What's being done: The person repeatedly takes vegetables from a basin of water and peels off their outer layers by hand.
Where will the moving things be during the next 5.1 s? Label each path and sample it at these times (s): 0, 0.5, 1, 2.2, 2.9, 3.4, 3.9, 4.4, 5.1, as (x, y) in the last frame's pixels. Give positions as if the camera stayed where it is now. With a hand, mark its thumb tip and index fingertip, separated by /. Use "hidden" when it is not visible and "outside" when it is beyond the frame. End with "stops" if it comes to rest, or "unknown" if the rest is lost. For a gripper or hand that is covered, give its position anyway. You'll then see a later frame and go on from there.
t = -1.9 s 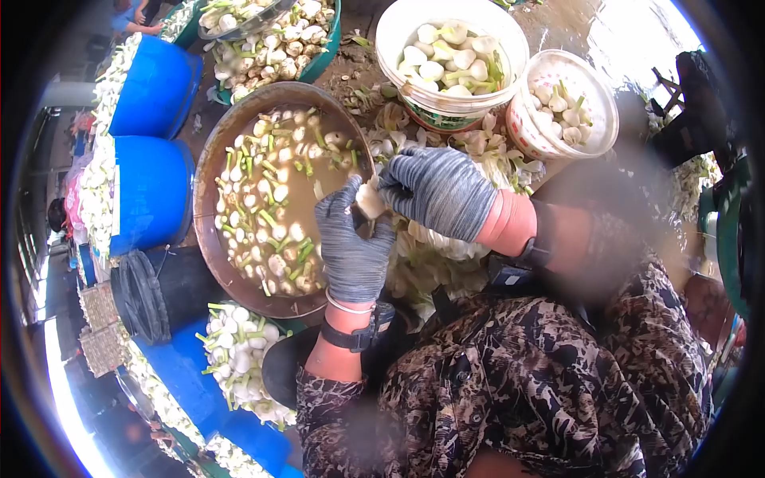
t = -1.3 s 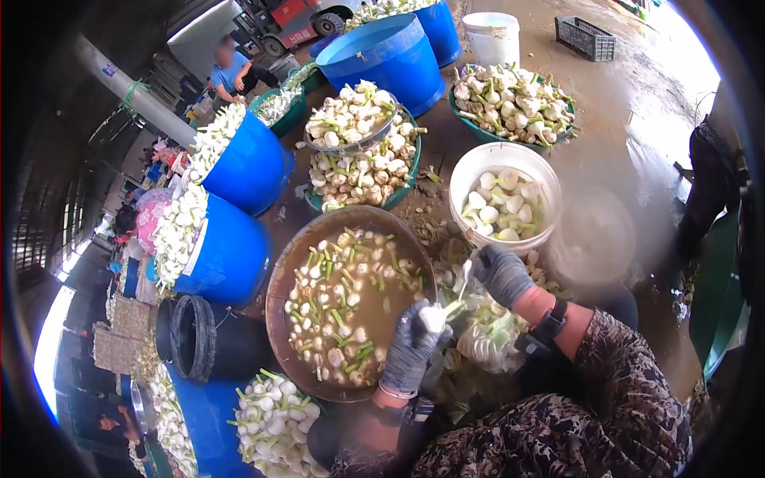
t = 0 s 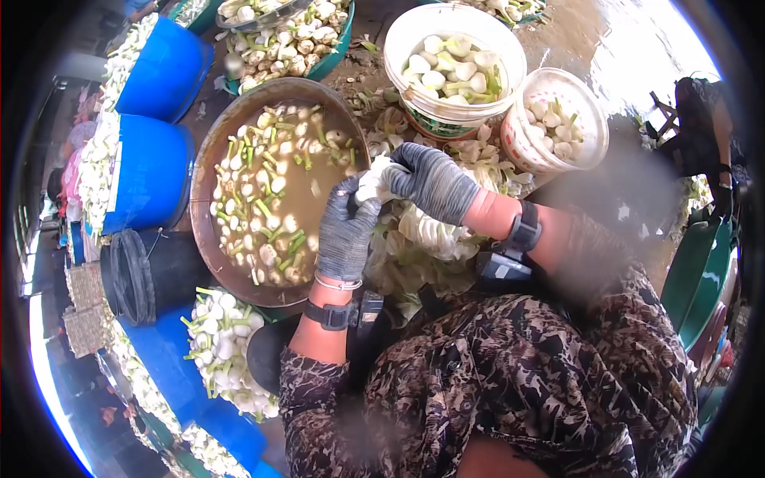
white garlic bulb with green stem: (372, 184) (354, 150) hidden hidden hidden hidden hidden hidden hidden
white garlic bulb with green stem: hidden hidden hidden (362, 190) (349, 191) (351, 192) (366, 194) (384, 205) (368, 199)
left hand: (372, 197)/(368, 178) (344, 159)/(350, 138) (327, 148)/(318, 143) (378, 201)/(355, 177) (337, 196)/(350, 168) (337, 199)/(350, 171) (368, 193)/(381, 168) (400, 216)/(377, 164) (378, 217)/(355, 175)
right hand: (384, 177)/(389, 171) (422, 177)/(420, 177) (413, 218)/(422, 209) (391, 179)/(397, 173) (382, 180)/(381, 156) (404, 144)/(400, 129) (390, 184)/(393, 174) (391, 178)/(399, 178) (386, 190)/(388, 178)

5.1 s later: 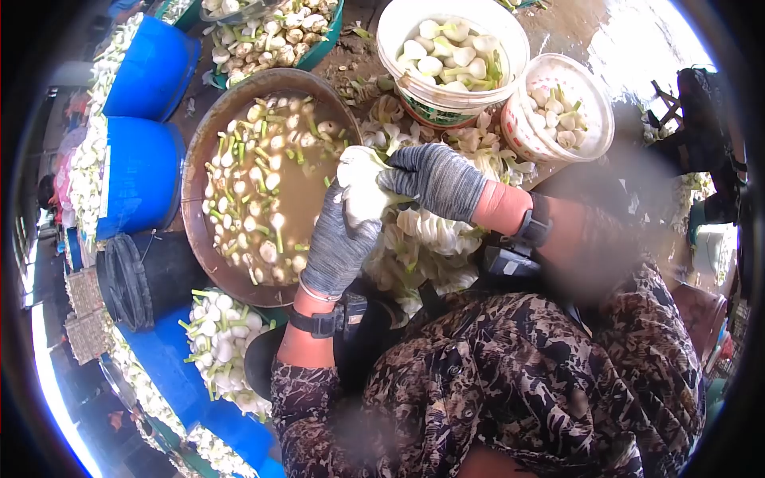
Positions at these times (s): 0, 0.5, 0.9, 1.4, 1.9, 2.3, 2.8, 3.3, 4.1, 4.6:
white garlic bulb with green stem: (363, 197) (378, 203) (376, 85) (351, 104) hidden hidden hidden hidden hidden hidden
white garlic bulb with green stem: hidden hidden hidden hidden hidden (319, 201) (365, 194) (350, 194) (359, 183) (349, 183)
left hand: (375, 216)/(348, 172) (389, 209)/(363, 166) (363, 73)/(372, 66) (344, 91)/(354, 92) (307, 195)/(304, 198) (328, 202)/(322, 194) (342, 210)/(331, 183) (355, 200)/(341, 170) (357, 190)/(344, 168) (339, 196)/(334, 172)
right hand: (383, 187)/(385, 173) (408, 151)/(416, 153) (428, 213)/(436, 183) (465, 40)/(457, 32) (416, 207)/(412, 173) (386, 201)/(398, 187) (367, 228)/(361, 179) (388, 155)/(392, 140) (384, 169)/(388, 165) (403, 134)/(406, 135)

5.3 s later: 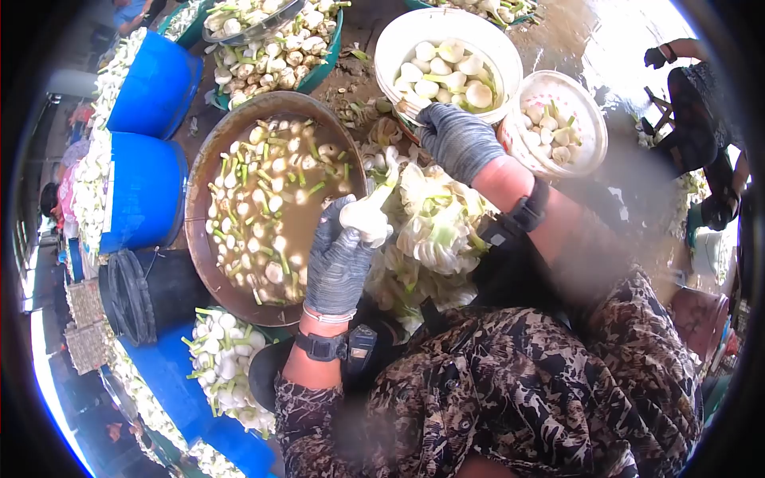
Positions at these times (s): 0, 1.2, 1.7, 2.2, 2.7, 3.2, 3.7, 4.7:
white garlic bulb with green stem: hidden hidden hidden hidden hidden hidden (343, 174) (359, 201)
left hand: (357, 230)/(351, 200) (388, 237)/(355, 194) (382, 230)/(356, 192) (368, 216)/(366, 191) (369, 83)/(389, 72) (332, 190)/(325, 201) (356, 191)/(325, 153) (366, 214)/(347, 192)
right hand: (426, 136)/(427, 132) (374, 215)/(375, 208) (388, 223)/(391, 209) (431, 154)/(436, 150) (434, 239)/(431, 227) (422, 243)/(421, 224) (372, 199)/(376, 171) (386, 188)/(388, 180)

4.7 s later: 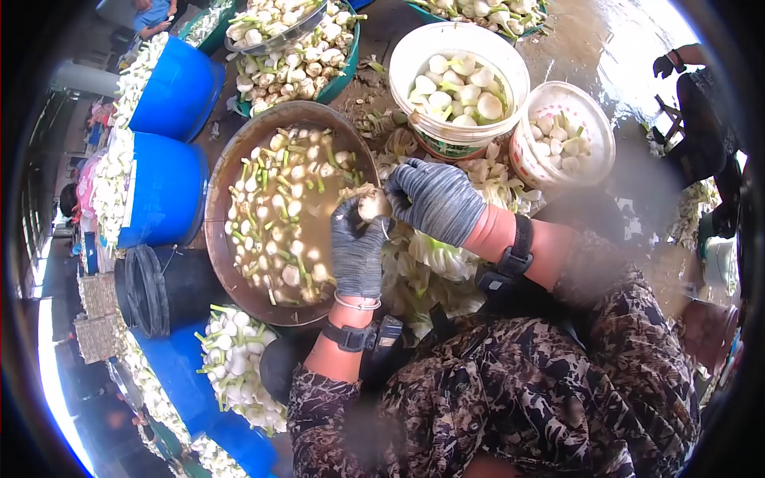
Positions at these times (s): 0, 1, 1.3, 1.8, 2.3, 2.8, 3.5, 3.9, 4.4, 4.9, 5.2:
white garlic bulb with green stem: (372, 206) (386, 214) (379, 215) (393, 236) (381, 233) (388, 222) (404, 216) (391, 174) (539, 133) hidden hidden
left hand: (379, 219)/(362, 197) (373, 224)/(369, 198) (358, 228)/(376, 200) (402, 244)/(394, 212) (390, 240)/(375, 211) (391, 240)/(377, 199) (389, 212)/(403, 187) (371, 165)/(382, 152) (497, 155)/(482, 125) (343, 218)/(337, 213) (356, 231)/(361, 225)
right hand: (396, 194)/(399, 186) (425, 156)/(429, 154) (418, 161)/(411, 148) (399, 210)/(403, 205) (393, 228)/(395, 216) (401, 206)/(408, 203) (439, 146)/(444, 148) (424, 193)/(425, 169) (440, 268)/(436, 256) (424, 245)/(430, 237) (419, 231)/(420, 220)

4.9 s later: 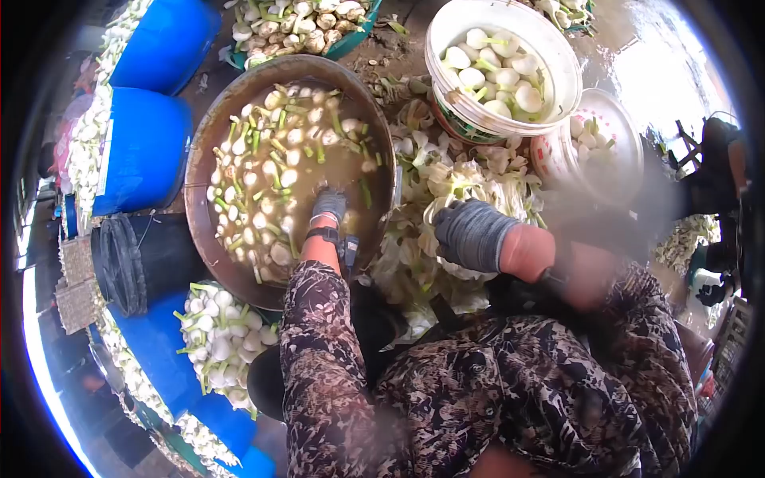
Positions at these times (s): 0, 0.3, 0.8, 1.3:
white garlic bulb with green stem: hidden hidden (385, 222) (406, 218)
left hand: (341, 191)/(335, 184) (358, 210)/(363, 203) (379, 201)/(379, 191) (399, 222)/(392, 192)
right hand: (448, 248)/(453, 238) (443, 231)/(443, 217) (404, 243)/(398, 210) (435, 213)/(442, 203)

